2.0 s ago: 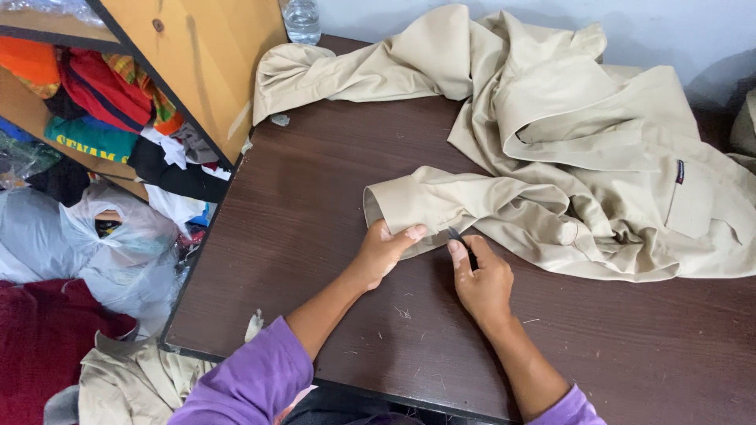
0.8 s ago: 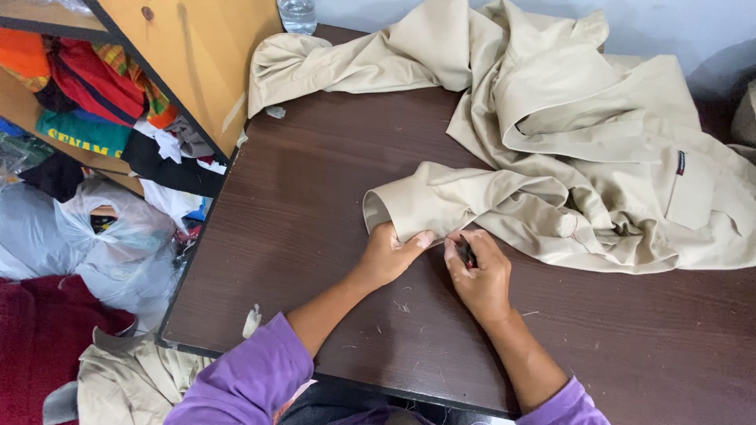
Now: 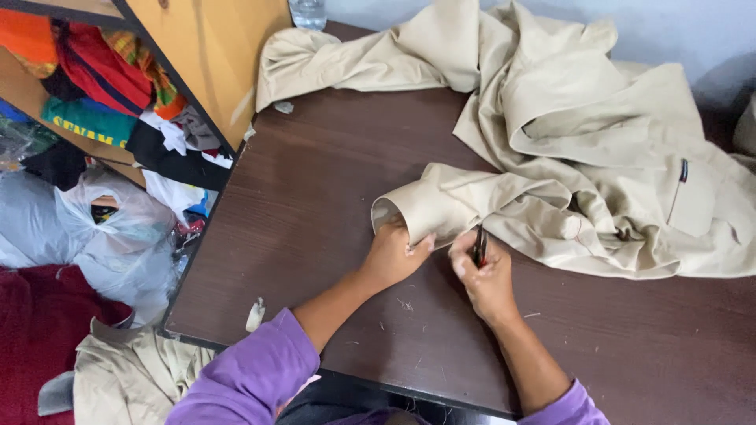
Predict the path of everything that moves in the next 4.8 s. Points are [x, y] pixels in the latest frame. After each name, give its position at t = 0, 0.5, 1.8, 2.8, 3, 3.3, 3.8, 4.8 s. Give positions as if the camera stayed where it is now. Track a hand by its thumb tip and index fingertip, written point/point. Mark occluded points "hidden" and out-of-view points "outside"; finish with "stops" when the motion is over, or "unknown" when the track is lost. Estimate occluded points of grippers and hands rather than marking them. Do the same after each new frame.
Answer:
small black thread snips: [480, 246] [464, 240] [458, 240] [467, 247] [459, 243] [460, 241] [468, 240] [476, 260]
left hand: [440, 232]/[424, 232] [433, 220]/[426, 208] [445, 228]/[439, 215] [443, 227]/[433, 212] [440, 227]/[433, 211] [441, 231]/[435, 213] [442, 231]/[436, 213] [447, 248]/[444, 228]
right hand: [450, 252]/[449, 249] [453, 239]/[464, 229] [449, 240]/[459, 233] [447, 243]/[459, 234] [446, 242]/[456, 234] [446, 241]/[458, 231] [461, 239]/[461, 234] [448, 241]/[446, 243]

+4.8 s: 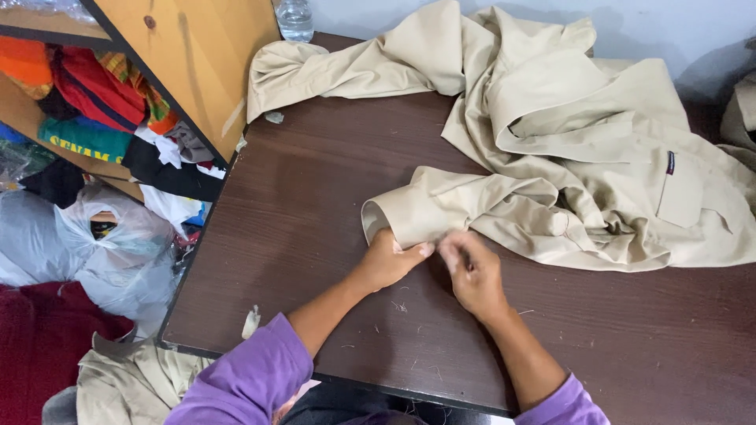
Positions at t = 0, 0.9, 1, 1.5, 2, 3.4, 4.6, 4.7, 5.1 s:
small black thread snips: [465, 259] [466, 257] [469, 254] [432, 293] [462, 258] [471, 237] [457, 250] [457, 244] [445, 246]
left hand: [437, 247]/[434, 228] [429, 240]/[424, 228] [433, 244]/[429, 230] [432, 240]/[424, 228] [436, 244]/[431, 227] [428, 242]/[424, 216] [415, 244]/[411, 253] [407, 235]/[407, 248] [377, 204]/[367, 160]
right hand: [437, 241]/[435, 243] [443, 239]/[441, 236] [447, 236]/[448, 233] [411, 297]/[422, 298] [446, 248]/[448, 245] [461, 233]/[460, 230] [447, 251]/[443, 246] [443, 250]/[436, 251] [421, 257]/[416, 268]

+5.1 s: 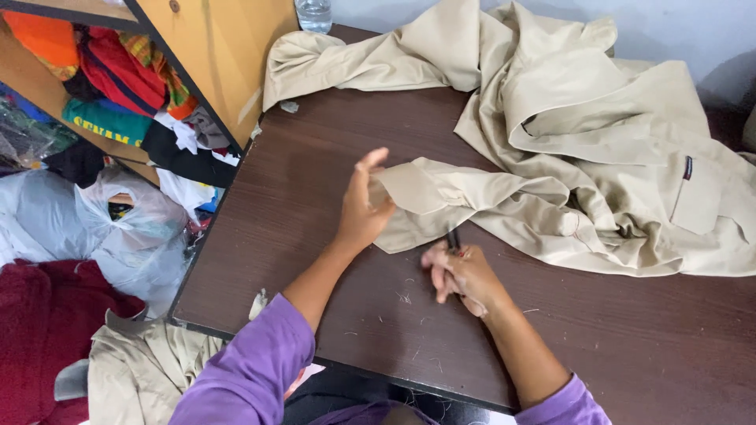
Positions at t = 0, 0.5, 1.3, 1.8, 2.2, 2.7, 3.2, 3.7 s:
beige long-sleeved shirt: [575, 152] [574, 152] [577, 154] [576, 153] [591, 153] [582, 155] [587, 157] [591, 157]
small black thread snips: [454, 241] [466, 250] [489, 243] [483, 246] [463, 240] [470, 231] [473, 235] [478, 235]
left hand: [388, 195]/[380, 150] [390, 183]/[394, 203] [396, 188]/[399, 201] [421, 208]/[412, 186] [448, 228]/[437, 210] [427, 213]/[427, 208] [449, 221]/[453, 215] [452, 232]/[456, 221]
right hand: [429, 250]/[424, 261] [448, 236]/[449, 215] [475, 225]/[487, 202] [468, 229]/[479, 200] [440, 231]/[456, 205] [452, 231]/[465, 225] [454, 233]/[468, 225] [463, 230]/[468, 227]

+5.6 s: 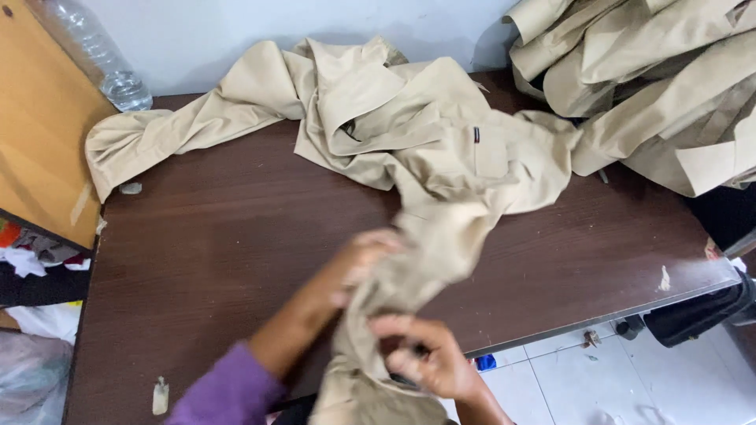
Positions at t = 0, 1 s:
beige long-sleeved shirt: [408, 159] [313, 208]
left hand: [397, 262]/[404, 250] [63, 282]/[74, 279]
right hand: [395, 353]/[380, 332] [517, 167]/[511, 173]

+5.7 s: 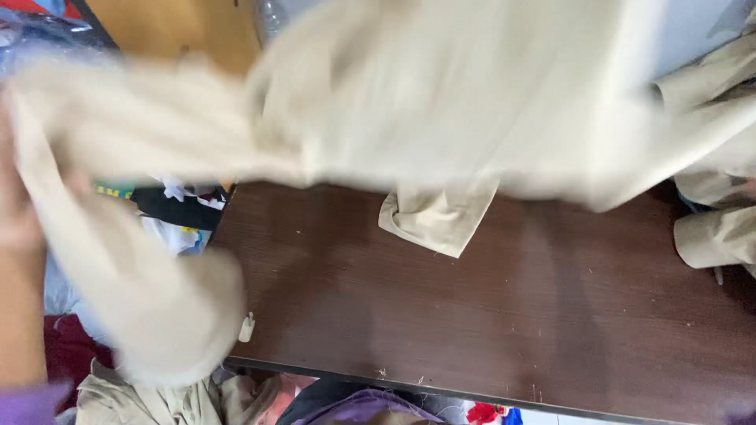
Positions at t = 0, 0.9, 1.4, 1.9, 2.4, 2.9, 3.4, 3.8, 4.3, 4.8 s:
beige long-sleeved shirt: [437, 106] [458, 172] [449, 217] [449, 246] [444, 244] [458, 228] [452, 235] [450, 235] [439, 231] [425, 231]
small black thread snips: hidden hidden [699, 367] hidden hidden hidden hidden hidden [575, 280] [576, 282]
left hand: [45, 138]/[70, 139] [316, 195]/[320, 202] [165, 317]/[180, 313] [391, 242]/[407, 219] [405, 243]/[415, 215] [404, 240]/[406, 218] [356, 238]/[344, 226] [307, 223]/[321, 218] [331, 170]/[332, 178] [260, 141]/[251, 124]

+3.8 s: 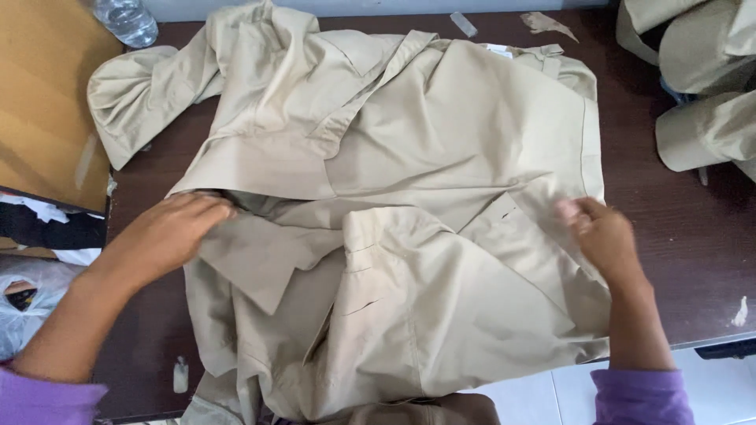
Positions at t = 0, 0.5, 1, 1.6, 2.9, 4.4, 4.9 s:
beige long-sleeved shirt: [396, 207] [380, 206] [366, 206] [360, 218] [311, 176] [323, 213] [305, 208]
small black thread snips: hidden [548, 218] [549, 219] [664, 204] [633, 244] [547, 220] [530, 210]
left hand: [213, 234]/[230, 221] [219, 159]/[224, 169] [109, 135]/[84, 113] [129, 186]/[106, 196] [272, 325]/[260, 286] [289, 263]/[287, 229] [300, 274]/[300, 254]
right hand: [572, 215]/[572, 209] [525, 223]/[544, 220] [530, 226]/[546, 224] [660, 204]/[665, 208] [617, 234]/[617, 256] [546, 232]/[552, 222] [518, 211]/[521, 202]

